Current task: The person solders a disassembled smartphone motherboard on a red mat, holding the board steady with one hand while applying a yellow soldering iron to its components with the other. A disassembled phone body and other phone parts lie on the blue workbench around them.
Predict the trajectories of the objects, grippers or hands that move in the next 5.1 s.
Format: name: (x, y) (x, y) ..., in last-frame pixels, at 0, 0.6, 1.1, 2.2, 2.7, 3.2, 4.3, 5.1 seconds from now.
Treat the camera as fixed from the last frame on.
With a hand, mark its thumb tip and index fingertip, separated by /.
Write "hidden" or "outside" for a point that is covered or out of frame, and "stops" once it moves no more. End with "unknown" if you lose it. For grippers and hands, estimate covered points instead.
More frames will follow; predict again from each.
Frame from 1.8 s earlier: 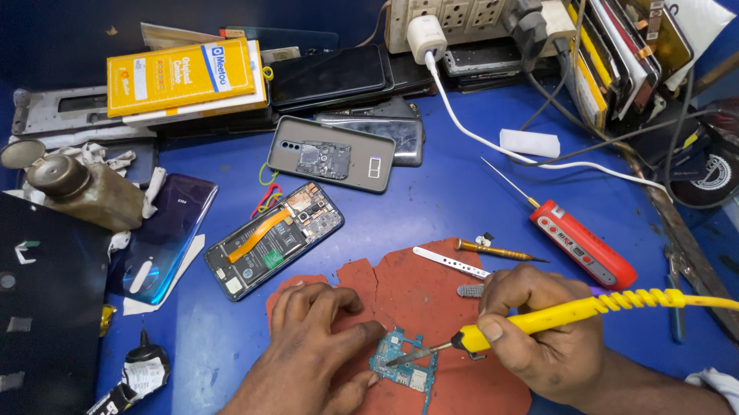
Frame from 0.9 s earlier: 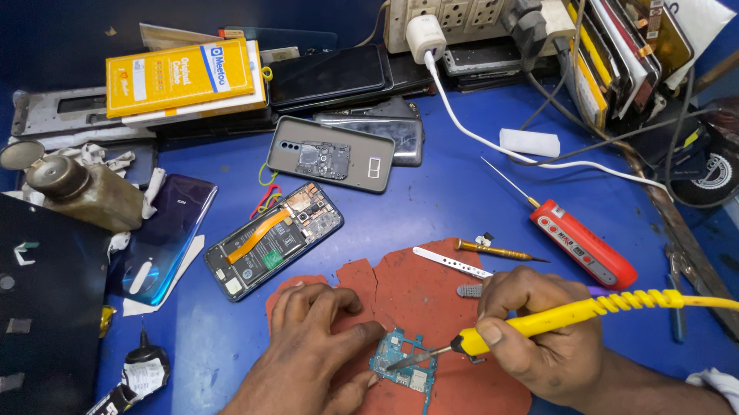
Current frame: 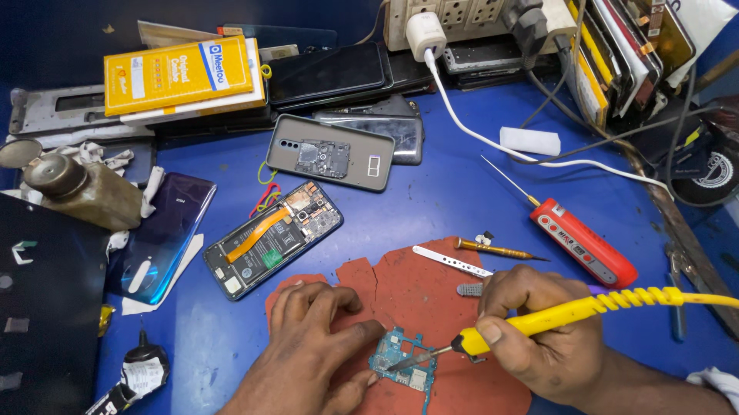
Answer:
left hand: (365, 388)/(377, 338) (366, 388)/(378, 338) (365, 386)/(377, 338) (367, 383)/(383, 330) (369, 375)/(388, 330) stops

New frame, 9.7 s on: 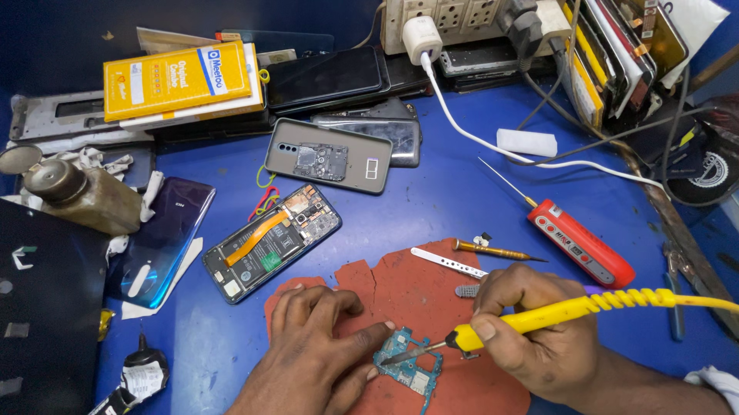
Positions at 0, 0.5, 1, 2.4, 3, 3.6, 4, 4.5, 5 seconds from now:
yellow soldering iron: (539, 317) (540, 319) (544, 316) (549, 311) (549, 311) (551, 306) stops
right hand: (480, 318)/(493, 323) (479, 320)/(492, 325) (484, 317)/(497, 323) (489, 314)/(500, 317) (489, 312)/(499, 316) (492, 308)/(502, 314) stops

